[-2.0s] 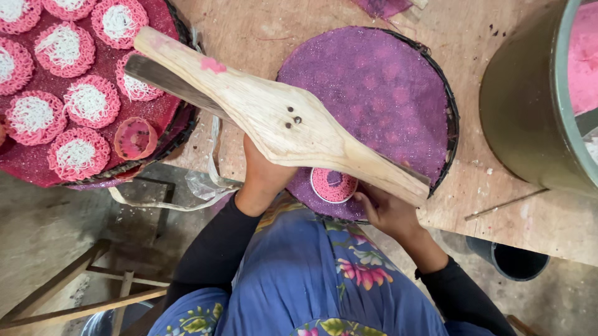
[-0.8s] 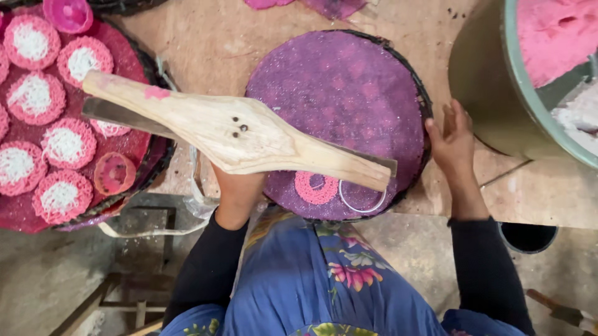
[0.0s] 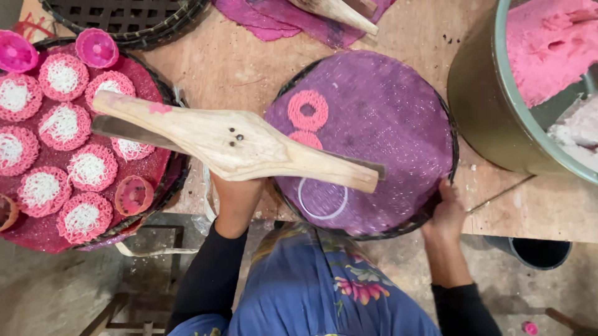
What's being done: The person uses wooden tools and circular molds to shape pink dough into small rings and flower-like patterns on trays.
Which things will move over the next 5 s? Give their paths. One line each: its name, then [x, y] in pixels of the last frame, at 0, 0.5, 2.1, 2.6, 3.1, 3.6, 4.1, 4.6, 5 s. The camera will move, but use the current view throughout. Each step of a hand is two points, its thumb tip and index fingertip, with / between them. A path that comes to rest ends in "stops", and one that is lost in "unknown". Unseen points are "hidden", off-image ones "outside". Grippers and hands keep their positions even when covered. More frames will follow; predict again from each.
light wooden press plunger: [234, 142] [300, 177] [353, 106] [301, 118] [292, 129] [301, 107] [312, 73] [221, 60] [258, 71]
dark wooden press handle with metal barrel: [229, 151] [285, 180] [324, 277] [309, 235] [305, 245] [334, 221] [393, 163] [307, 109] [331, 128]
round woven tray with purple cloth: [362, 145] [335, 153] stops
flat wooden dough stick: hidden hidden outside outside outside outside outside [512, 232] [414, 193]
left hand: [272, 154]/[239, 126] [320, 185]/[309, 160] [322, 195]/[289, 214] [307, 199]/[287, 188] [309, 209]/[294, 208] [339, 175]/[338, 168] [394, 131]/[395, 120] [311, 54]/[264, 46] [328, 74]/[288, 71]
right hand: [444, 178]/[438, 174] [424, 218]/[442, 195] [374, 88]/[373, 63] outside [572, 74]/[571, 72] [570, 116]/[577, 119] [519, 168]/[527, 150] [491, 215]/[491, 206] [400, 191]/[402, 172]

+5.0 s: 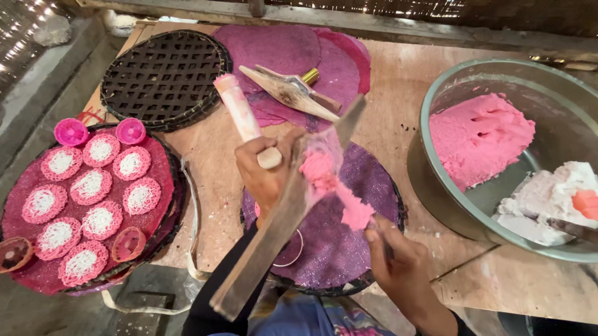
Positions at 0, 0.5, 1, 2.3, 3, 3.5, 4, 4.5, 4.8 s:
light wooden press plunger: [254, 142] [299, 180] [361, 223] [351, 240] [336, 195] [311, 217] [295, 230] [308, 223] [286, 228]
dark wooden press handle with metal barrel: [308, 182] [195, 169] [230, 157] [315, 254] [281, 233] [286, 241] [274, 247] [291, 242] [269, 241]
flat wooden dough stick: [383, 238] [507, 176] [483, 169] stops
left hand: [304, 144]/[275, 142] [231, 154]/[245, 146] [261, 170]/[264, 161] [340, 288]/[329, 254] [155, 195]/[219, 147] [168, 214]/[196, 181] [171, 214]/[195, 200] [200, 207]/[218, 195] [180, 202]/[196, 192]
right hand: [375, 241]/[375, 225] [481, 171]/[483, 166] [402, 200]/[329, 220] [354, 306]/[360, 213] [364, 211]/[343, 225] [379, 230]/[380, 233] [348, 243]/[346, 233] [350, 236]/[368, 239] [327, 246]/[342, 240]

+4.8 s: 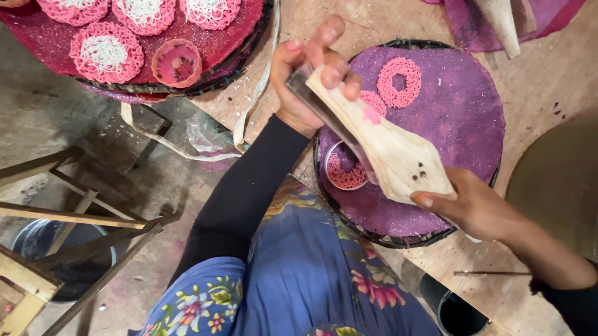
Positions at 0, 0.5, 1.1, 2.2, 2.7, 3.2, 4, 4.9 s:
light wooden press plunger: [397, 159] [406, 168] [440, 149] [462, 172] outside [583, 194] [431, 166] [417, 157]
dark wooden press handle with metal barrel: [364, 159] [370, 168] [372, 154] [408, 163] [539, 182] [507, 167] [394, 170] [382, 154]
left hand: [297, 43]/[323, 41] [289, 52]/[344, 40] [418, 174]/[422, 114] [429, 206]/[442, 144] [328, 131]/[308, 127] [334, 85]/[327, 76] [337, 43]/[369, 73] [325, 52]/[337, 82]
right hand: [415, 199]/[423, 196] [432, 205]/[430, 211] [405, 181]/[415, 146] [543, 231]/[465, 178] [491, 252]/[470, 203] [486, 237]/[461, 196] [460, 201]/[427, 201] [439, 194]/[457, 215]

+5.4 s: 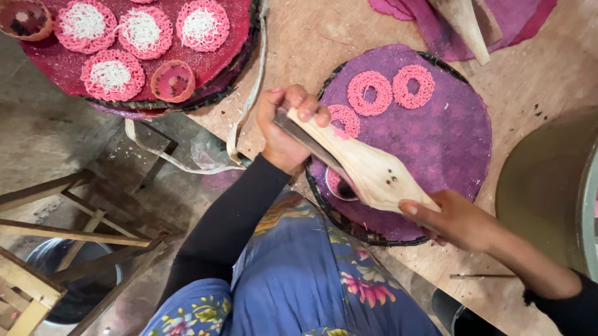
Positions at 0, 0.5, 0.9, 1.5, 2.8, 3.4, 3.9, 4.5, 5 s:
light wooden press plunger: [372, 174] [417, 151] [360, 119] [353, 111] outside [565, 176] [490, 101] [407, 99] [525, 101]
dark wooden press handle with metal barrel: [344, 173] [378, 149] [313, 121] [308, 113] [406, 211] [421, 274] [402, 226] [350, 221] [463, 217]
white ring mold: [348, 178] [348, 178] [353, 181] hidden [428, 155] stops
left hand: [277, 86]/[295, 105] [409, 177]/[417, 138] [374, 149]/[370, 113] [369, 147]/[361, 106] [377, 226]/[389, 200] [475, 252]/[509, 245] [426, 196]/[461, 169] [340, 201]/[370, 158] [496, 186]/[518, 156]
right hand: [403, 208]/[431, 234] [488, 201]/[427, 216] [344, 206]/[373, 156] [378, 155]/[424, 111] [591, 314]/outside outside outside outside outside

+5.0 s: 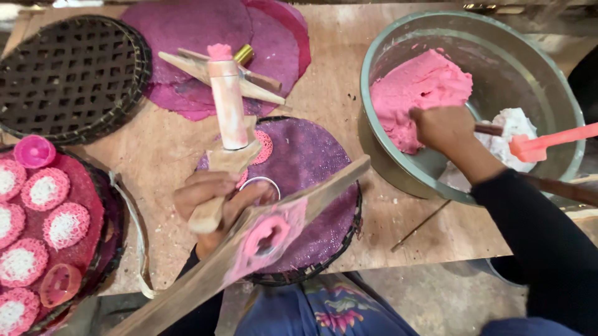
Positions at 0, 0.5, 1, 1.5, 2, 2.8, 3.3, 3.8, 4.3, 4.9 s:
light wooden press plunger: [232, 157] [242, 135] [179, 167] [182, 166] [231, 195] [376, 177] [386, 203] [332, 238] [331, 153] [311, 165]
dark wooden press handle with metal barrel: [265, 238] [286, 173] [254, 196] [253, 188] [87, 211] [249, 220] [262, 238] [290, 255] [272, 187] [283, 193]
flat wooden dough stick: [453, 123] [436, 184] [380, 218] [352, 215] [464, 147] [472, 138] stops
left hand: [275, 202]/[255, 184] [297, 144]/[276, 147] [259, 166]/[239, 165] [233, 148]/[197, 155] [219, 150]/[186, 136] [272, 234]/[251, 211] [280, 249]/[274, 222] [318, 279]/[307, 248] [126, 146]/[181, 95] [164, 160]/[189, 113]
right hand: [424, 121]/[418, 121] [443, 193]/[424, 177] [371, 240]/[352, 219] [343, 228]/[342, 214] [443, 152]/[445, 139] [371, 211]/[366, 142] [358, 267]/[374, 171] [338, 304]/[333, 205] [366, 183]/[334, 187] [388, 182]/[385, 199]

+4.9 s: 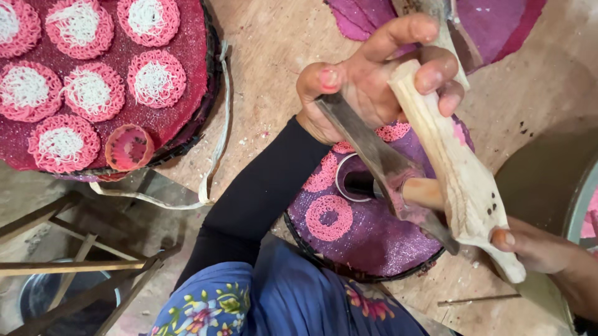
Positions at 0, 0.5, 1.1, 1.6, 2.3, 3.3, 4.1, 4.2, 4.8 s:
light wooden press plunger: [462, 182] [444, 183] [424, 191] [420, 180] [477, 175] [333, 159] [501, 229] [532, 243] [532, 233]
dark wooden press handle with metal barrel: [397, 182] [385, 182] [380, 189] [381, 171] [418, 171] [283, 165] [420, 205] [448, 202] [459, 196]
round woven tray with purple cloth: [378, 185] [378, 185] [378, 185] [378, 185] [378, 185] [378, 185] [378, 185] [378, 185] [362, 174]
left hand: [326, 84]/[427, 41] [315, 84]/[391, 59] [314, 87]/[348, 79] [330, 70]/[356, 66] [299, 113]/[407, 64] [343, 206]/[324, 143] [305, 209]/[283, 185] [289, 215]/[269, 203] [274, 135]/[269, 123]
right hand: [503, 236]/[468, 232] [487, 232]/[456, 213] [458, 230]/[443, 225] [437, 220]/[448, 224] [482, 240]/[461, 226] [379, 233]/[389, 186] [402, 288]/[407, 229] [419, 285]/[415, 222] [435, 281]/[435, 222]

